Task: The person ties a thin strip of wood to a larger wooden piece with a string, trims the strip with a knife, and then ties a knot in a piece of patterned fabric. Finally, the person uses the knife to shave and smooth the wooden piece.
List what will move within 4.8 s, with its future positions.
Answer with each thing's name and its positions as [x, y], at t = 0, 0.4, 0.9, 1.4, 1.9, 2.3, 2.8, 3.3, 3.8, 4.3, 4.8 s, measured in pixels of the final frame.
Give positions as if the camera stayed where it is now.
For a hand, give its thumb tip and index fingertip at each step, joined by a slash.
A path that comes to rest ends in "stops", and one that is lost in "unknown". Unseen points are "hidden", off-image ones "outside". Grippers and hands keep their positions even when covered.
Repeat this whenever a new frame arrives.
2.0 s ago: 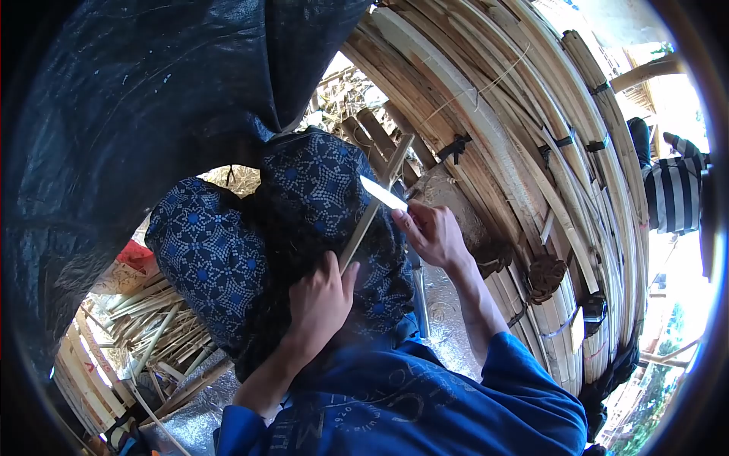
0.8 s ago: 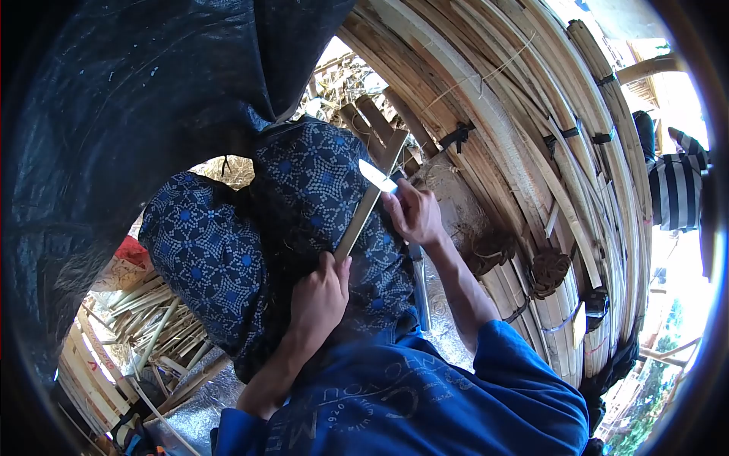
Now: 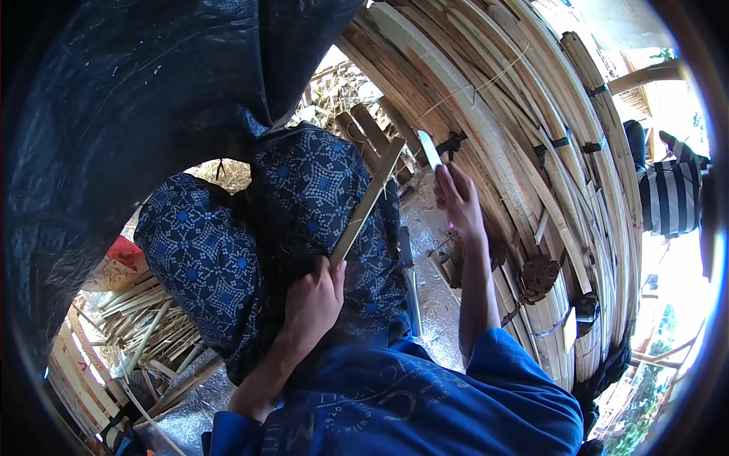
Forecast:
knife with steel blade: [435, 162] [400, 168] [453, 164] [400, 203] [379, 190] [375, 191] [373, 188] [375, 178] [372, 175] [373, 201] [338, 273]
long flat bamboo strip: [347, 239] [347, 240] [346, 242] [347, 244] [343, 241] [340, 242] [345, 231] [337, 252] stops
left hand: [343, 264]/[328, 278] [343, 263]/[328, 275] [345, 262]/[329, 276] [347, 264]/[329, 276] [344, 264]/[330, 280] [341, 265]/[329, 279] [358, 227]/[324, 227] [365, 194]/[351, 159] [370, 195]/[340, 133] [334, 254]/[322, 254] [332, 279]/[321, 283]
right hand: [440, 169]/[431, 181] [405, 170]/[405, 187] [451, 175]/[439, 171] [409, 211]/[409, 218] [376, 198]/[382, 207] [375, 199]/[388, 172] [373, 196]/[399, 142] [374, 188]/[394, 138] [370, 186]/[396, 126] [380, 229]/[389, 222] [352, 285]/[369, 277]

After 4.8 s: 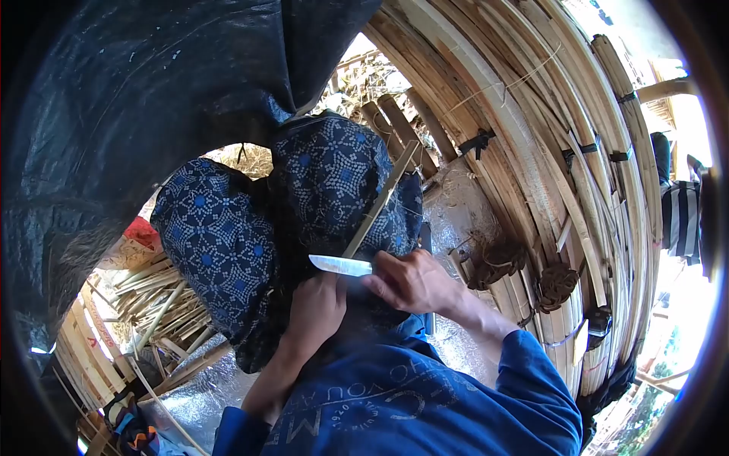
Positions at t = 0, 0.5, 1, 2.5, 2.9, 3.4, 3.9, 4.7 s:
knife with steel blade: [355, 268] [392, 211] [401, 203] [386, 215] [407, 185] [408, 187] [412, 181] [420, 181]
long flat bamboo strip: [353, 245] [356, 248] [359, 248] [367, 236] [370, 236] [371, 238] [366, 234] [346, 278]
left hand: [349, 273]/[338, 276] [350, 271]/[339, 280] [351, 274]/[339, 281] [363, 252]/[356, 263] [363, 253]/[355, 268] [363, 254]/[354, 266] [355, 246]/[355, 272] [197, 285]/[200, 268]
right hand: [368, 281]/[387, 274] [394, 228]/[417, 233] [403, 219]/[424, 223] [397, 225]/[409, 237] [417, 197]/[427, 213] [417, 199]/[426, 214] [423, 192]/[427, 211] [430, 195]/[434, 212]

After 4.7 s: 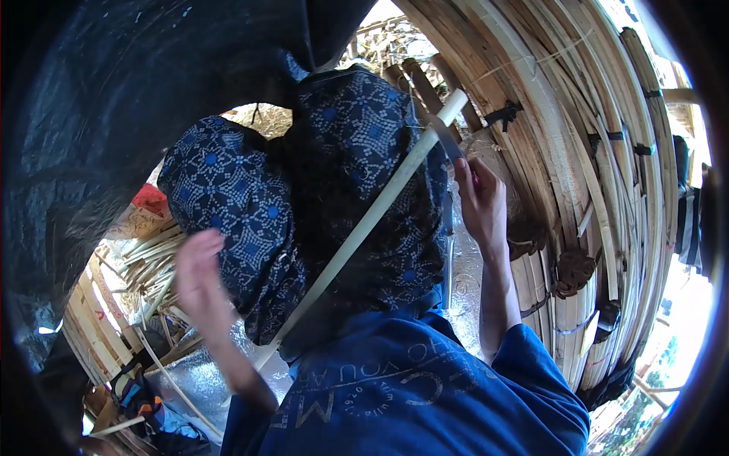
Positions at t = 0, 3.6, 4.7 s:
left hand: [204, 249]/[208, 231] [189, 339]/[222, 365] [229, 284]/[237, 297]

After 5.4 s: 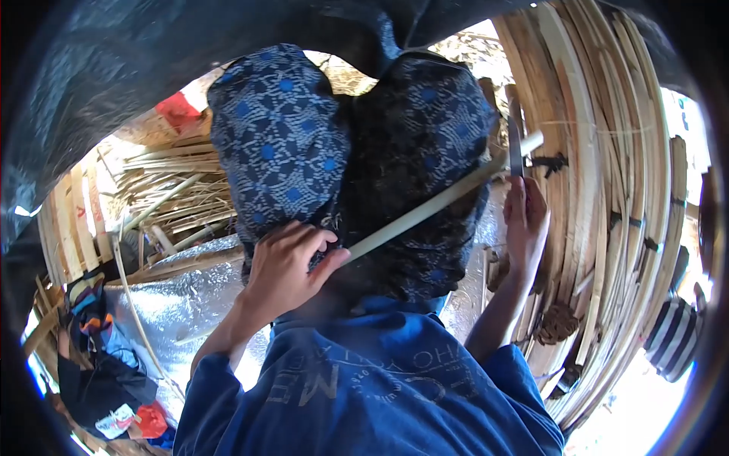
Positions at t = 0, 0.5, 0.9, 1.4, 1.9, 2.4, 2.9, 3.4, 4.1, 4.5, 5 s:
knife with steel blade: [516, 160] [519, 161] [514, 159] [538, 166] [550, 173] [505, 176] [511, 173] [554, 186] [526, 179] [535, 179] [533, 164]
long flat bamboo strip: [382, 236] [382, 236] [382, 236] [392, 224] [389, 220] [391, 222] [391, 225] [392, 225] [395, 227] [399, 224] [394, 214]
left hand: [341, 245]/[330, 243] [288, 207]/[300, 215] [273, 256]/[265, 237] [361, 253]/[360, 249] [370, 258]/[361, 249] [369, 253]/[354, 256] [370, 250]/[355, 260] [370, 251]/[355, 262] [373, 251]/[358, 263] [372, 249]/[358, 262] [378, 237]/[364, 249]
right hand: [517, 180]/[509, 185] [519, 182]/[509, 185] [514, 179]/[510, 177] [538, 183]/[528, 181] [558, 194]/[531, 184] [500, 201]/[506, 201] [505, 193]/[506, 199] [545, 197]/[534, 206] [523, 192]/[521, 201] [535, 193]/[526, 200] [540, 179]/[523, 199]

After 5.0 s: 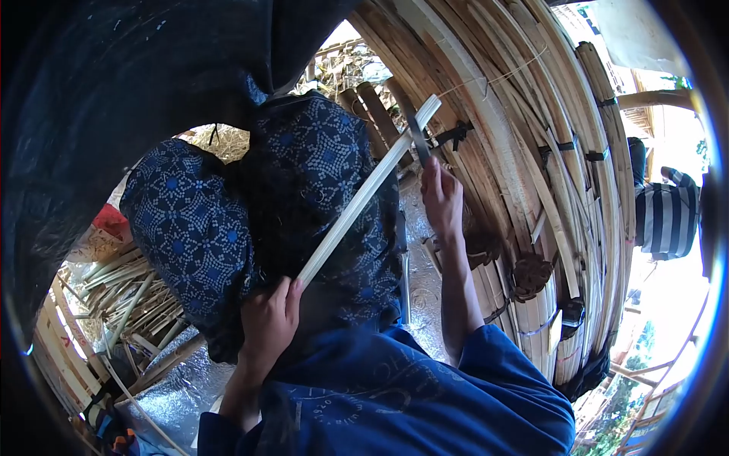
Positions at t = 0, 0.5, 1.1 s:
knife with steel blade: [421, 148] [434, 128] [436, 87]
long flat bamboo strip: [327, 246] [329, 238] [344, 214]
left hand: [297, 282]/[291, 297] [297, 282]/[296, 289] [311, 264]/[307, 274]
right hand: [432, 160]/[427, 186] [441, 140]/[435, 160] [447, 95]/[444, 111]

